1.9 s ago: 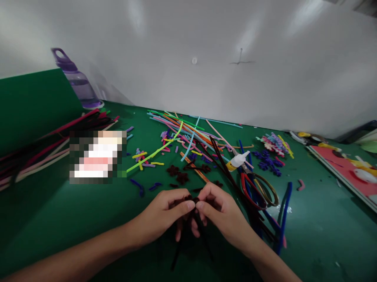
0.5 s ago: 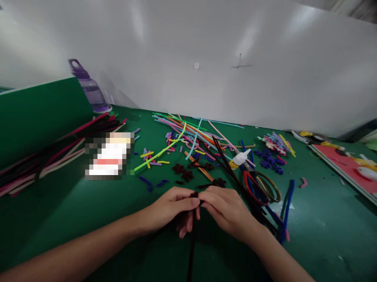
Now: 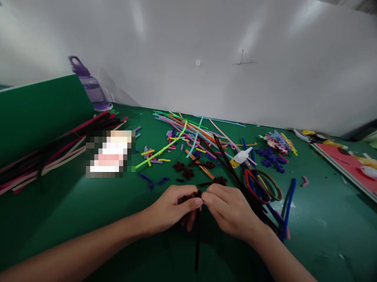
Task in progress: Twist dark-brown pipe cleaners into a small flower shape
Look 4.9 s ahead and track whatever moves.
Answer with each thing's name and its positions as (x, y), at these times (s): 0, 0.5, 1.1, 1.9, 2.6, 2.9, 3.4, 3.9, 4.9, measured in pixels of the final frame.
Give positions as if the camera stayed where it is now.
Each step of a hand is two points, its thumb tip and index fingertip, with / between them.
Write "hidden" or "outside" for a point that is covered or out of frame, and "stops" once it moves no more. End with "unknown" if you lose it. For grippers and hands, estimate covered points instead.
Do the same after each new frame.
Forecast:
dark-brown pipe cleaner flower with long ends: (199, 197) (202, 207) (199, 198) (201, 202) (201, 201) (202, 196) (200, 195) (199, 193) (199, 204)
left hand: (203, 200)/(197, 210) (205, 210)/(197, 223) (204, 198)/(195, 213) (203, 205)/(197, 220) (203, 203)/(196, 217) (204, 200)/(198, 212) (201, 194)/(195, 208) (201, 191)/(197, 203) (204, 200)/(195, 213)
right hand: (208, 201)/(204, 207) (205, 210)/(212, 215) (205, 204)/(206, 216) (201, 194)/(212, 215) (201, 198)/(211, 215) (203, 192)/(210, 208) (200, 194)/(211, 208) (200, 194)/(207, 208) (200, 196)/(206, 213)

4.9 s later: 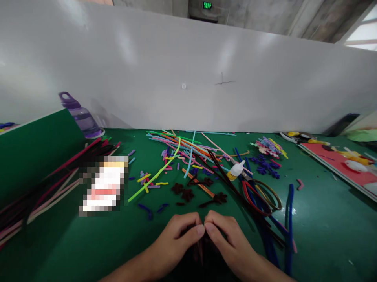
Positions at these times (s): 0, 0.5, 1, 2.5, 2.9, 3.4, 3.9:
dark-brown pipe cleaner flower with long ends: (203, 232) (203, 224) (202, 222) (200, 220) (202, 224) (201, 222) (200, 220)
left hand: (208, 228)/(201, 243) (207, 224)/(200, 239) (207, 226)/(198, 239) (201, 215)/(196, 222) (200, 226)/(206, 220) (200, 221)/(201, 226) (201, 219)/(200, 223)
right hand: (203, 222)/(212, 240) (204, 225)/(216, 245) (205, 218)/(213, 240) (202, 224)/(203, 233) (205, 214)/(214, 239) (203, 218)/(211, 240) (204, 224)/(213, 241)

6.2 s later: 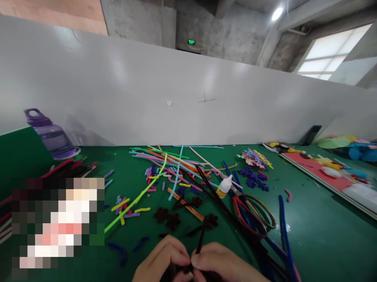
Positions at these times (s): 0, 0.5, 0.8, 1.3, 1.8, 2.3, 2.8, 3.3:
dark-brown pipe cleaner flower with long ends: (188, 268) (186, 264) (187, 266) (188, 261) outside outside (193, 270) (193, 265)
right hand: (192, 262)/outside (192, 266)/(198, 281) (192, 275)/(208, 278) (191, 266)/outside (200, 252)/(201, 274) (192, 273)/outside (190, 260)/(203, 281) (194, 255)/(211, 274)

